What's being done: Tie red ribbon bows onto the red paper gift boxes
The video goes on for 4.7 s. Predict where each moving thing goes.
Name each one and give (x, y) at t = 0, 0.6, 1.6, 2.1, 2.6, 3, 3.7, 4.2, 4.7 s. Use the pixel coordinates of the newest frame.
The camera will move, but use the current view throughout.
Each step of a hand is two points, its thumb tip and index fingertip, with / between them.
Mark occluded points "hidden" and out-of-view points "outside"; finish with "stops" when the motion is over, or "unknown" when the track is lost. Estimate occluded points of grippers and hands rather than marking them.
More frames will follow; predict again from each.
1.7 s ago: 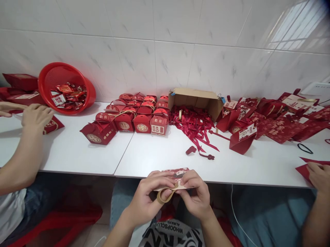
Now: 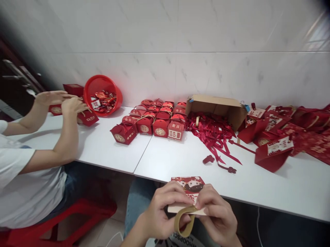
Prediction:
red cartoon-couple gift pouch with gold loop handle: (187, 194) (182, 199) (187, 193) (189, 191) (252, 200) outside (329, 165) stops
left hand: (192, 224)/(196, 207) (185, 238)/(193, 217) (191, 215)/(195, 205) (195, 201)/(198, 198) (202, 193)/(203, 177) (199, 189)/(201, 191) (189, 184)/(192, 186) (173, 173)/(173, 171) (180, 180)/(178, 166)
right hand: (200, 210)/(203, 216) (196, 218)/(200, 227) (194, 208)/(197, 214) (198, 198)/(203, 196) (262, 195)/(263, 191) outside (284, 149)/(299, 148) (215, 156)/(213, 155) (208, 166)/(202, 166)

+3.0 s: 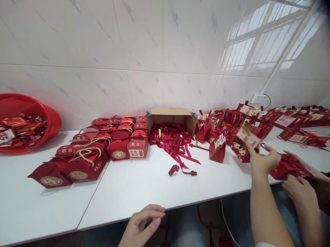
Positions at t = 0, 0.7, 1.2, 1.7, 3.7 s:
red cartoon-couple gift pouch with gold loop handle: (245, 143) (245, 153) stops
red satin ribbon: hidden hidden hidden (160, 167) (215, 208)
left hand: (161, 220)/(165, 219) (152, 218)/(156, 217) (131, 212)/(134, 207) (141, 216)/(140, 197) (154, 166)/(156, 156)
right hand: (249, 145)/(263, 147) (222, 148)/(230, 144) (180, 168)/(179, 167) (167, 187)/(162, 189) (271, 199)/(260, 193)

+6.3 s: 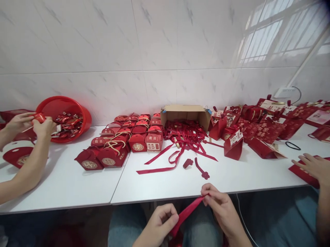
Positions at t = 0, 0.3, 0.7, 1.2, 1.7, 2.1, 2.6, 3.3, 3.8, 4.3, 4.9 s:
red satin ribbon: (188, 211) (167, 208) (169, 204) (178, 205) (179, 204) (171, 201) (179, 203) (182, 208) (211, 191) (210, 191) (208, 191)
red paper gift box with gold cord handles: (113, 154) (113, 154) (113, 154) (113, 154) (113, 154) (113, 154) (113, 154) (113, 154) (113, 154) (114, 156) (139, 169)
left hand: (179, 214)/(173, 226) (165, 202)/(165, 217) (170, 201)/(169, 211) (175, 212)/(172, 219) (174, 212)/(172, 222) (170, 204)/(172, 203) (174, 208)/(173, 218) (159, 226)/(152, 238) (116, 174)/(107, 168) (124, 158)/(108, 153) (135, 175)/(126, 161)
right hand: (205, 196)/(202, 198) (210, 183)/(207, 177) (174, 205)/(166, 209) (182, 194)/(182, 190) (187, 194)/(187, 187) (169, 217)/(161, 210) (183, 193)/(181, 191) (213, 172)/(212, 171) (219, 175)/(219, 171) unknown

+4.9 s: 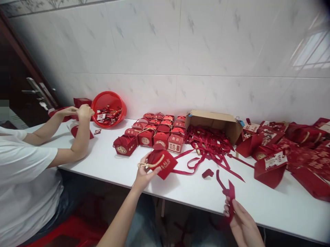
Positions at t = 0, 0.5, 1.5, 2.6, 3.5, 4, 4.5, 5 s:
red satin ribbon: (230, 208) (222, 197) (199, 178) (194, 163) (186, 186) (187, 188) (188, 188) (191, 177)
red paper gift box with gold cord handles: (162, 163) (189, 185) (188, 184) (188, 183) (188, 190) (188, 190) (190, 197) (191, 192)
left hand: (158, 167)/(152, 152) (181, 204)/(184, 169) (188, 172)/(189, 175) (188, 159)/(188, 160) (174, 176)/(174, 171) (174, 174)/(175, 173) (180, 172)/(176, 177) (163, 180)/(163, 184)
right hand: (232, 201)/(229, 198) (217, 184)/(215, 194) (199, 175)/(200, 185) (193, 159)/(190, 163) (181, 170)/(181, 179) (178, 172)/(179, 181) (178, 174)/(180, 180) (202, 180)/(199, 170)

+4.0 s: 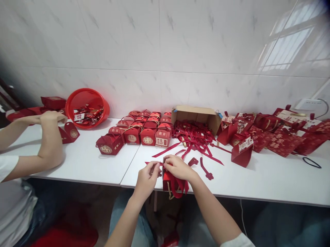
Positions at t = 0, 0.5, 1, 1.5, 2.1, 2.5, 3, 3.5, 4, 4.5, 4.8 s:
red satin ribbon: (173, 177) (174, 176) (177, 167) (172, 165) (181, 167) (181, 168) (178, 165) (178, 168) (184, 166) stops
left hand: (161, 166)/(162, 165) (166, 163)/(162, 169) (151, 174)/(151, 178) (123, 178)/(122, 180) (158, 168)/(156, 162) (159, 176)/(159, 178) (152, 167)/(154, 164) (153, 151)/(153, 147) (168, 134)/(169, 130) (170, 133)/(170, 129) (176, 133)/(176, 132)
right hand: (165, 164)/(166, 172) (165, 166)/(167, 171) (186, 168)/(184, 160) (184, 173)/(189, 173) (185, 172)/(189, 177) (197, 172)/(199, 177) (198, 174)/(199, 168) (202, 153)/(199, 150) (193, 135)/(190, 133) (195, 128)/(192, 126) (186, 129)/(185, 131)

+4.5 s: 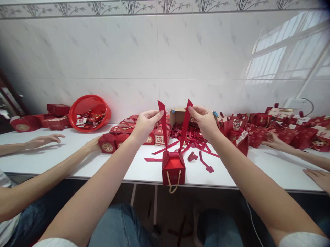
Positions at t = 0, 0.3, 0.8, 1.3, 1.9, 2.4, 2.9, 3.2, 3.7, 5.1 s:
red satin ribbon: (180, 144) (180, 144) (171, 123) (169, 130) (172, 159) (173, 159) (173, 159) (170, 159) (171, 154) (169, 154)
left hand: (166, 111)/(167, 112) (171, 109)/(172, 113) (175, 121)/(169, 115) (167, 123)/(169, 118) (135, 166)/(138, 162) (168, 161)/(162, 157) (163, 157)/(153, 164) (161, 156)/(156, 155) (169, 150)/(169, 151) (170, 151)/(173, 149)
right hand: (188, 107)/(186, 109) (180, 107)/(180, 112) (176, 114)/(170, 121) (177, 126)/(170, 126) (209, 157)/(208, 158) (178, 157)/(183, 158) (181, 159)/(189, 158) (186, 157)/(193, 163) (174, 155)/(172, 153) (172, 158)/(169, 157)

